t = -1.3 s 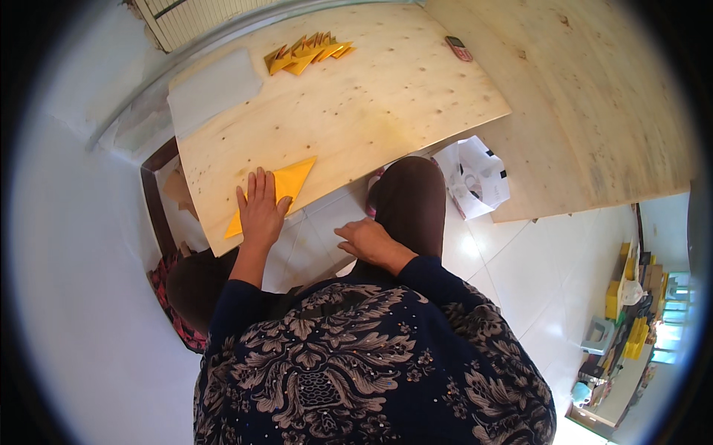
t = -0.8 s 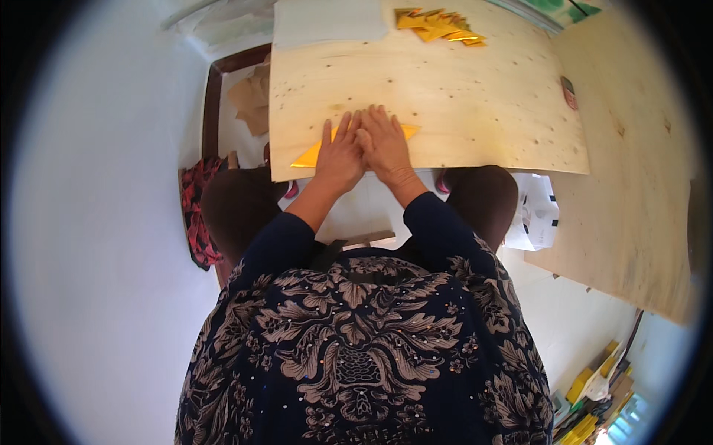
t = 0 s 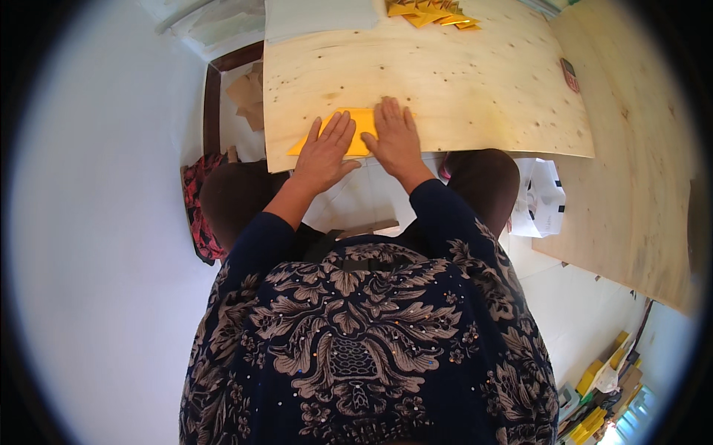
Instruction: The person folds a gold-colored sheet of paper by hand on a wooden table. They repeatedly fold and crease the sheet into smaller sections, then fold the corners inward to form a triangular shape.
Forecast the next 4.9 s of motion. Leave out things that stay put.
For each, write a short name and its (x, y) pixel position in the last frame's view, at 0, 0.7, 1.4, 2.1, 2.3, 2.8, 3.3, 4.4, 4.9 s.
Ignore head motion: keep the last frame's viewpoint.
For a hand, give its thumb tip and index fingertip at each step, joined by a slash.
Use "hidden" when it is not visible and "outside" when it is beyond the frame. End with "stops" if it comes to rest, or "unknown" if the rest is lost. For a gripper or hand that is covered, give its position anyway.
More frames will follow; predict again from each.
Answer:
left hand: (356, 164)/(353, 122) (338, 164)/(344, 128) (336, 159)/(344, 142) (338, 127)/(327, 122) (338, 127)/(328, 121) (337, 126)/(330, 124) (335, 129)/(329, 124) (348, 145)/(329, 114) (368, 148)/(356, 116)
right hand: (364, 133)/(380, 104) (379, 162)/(376, 128) (380, 166)/(377, 144) (375, 131)/(384, 136) (376, 132)/(387, 132) (376, 132)/(388, 132) (378, 132)/(389, 131) (347, 150)/(354, 117) (368, 159)/(372, 126)

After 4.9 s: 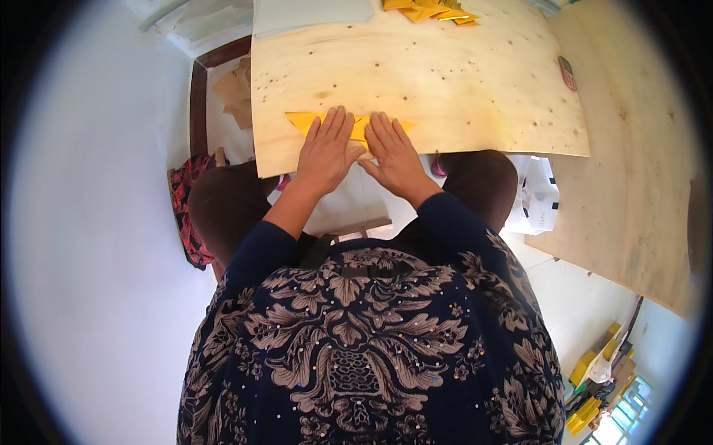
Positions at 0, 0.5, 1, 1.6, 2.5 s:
gold paper sheet: (355, 127) (348, 125) (338, 124) (337, 123) (347, 141)
left hand: (362, 149)/(350, 115) (356, 144)/(354, 114) (317, 142)/(310, 118) (310, 133)/(298, 111) (325, 147)/(330, 131)
right hand: (362, 160)/(366, 126) (338, 148)/(347, 111) (338, 158)/(348, 120) unknown

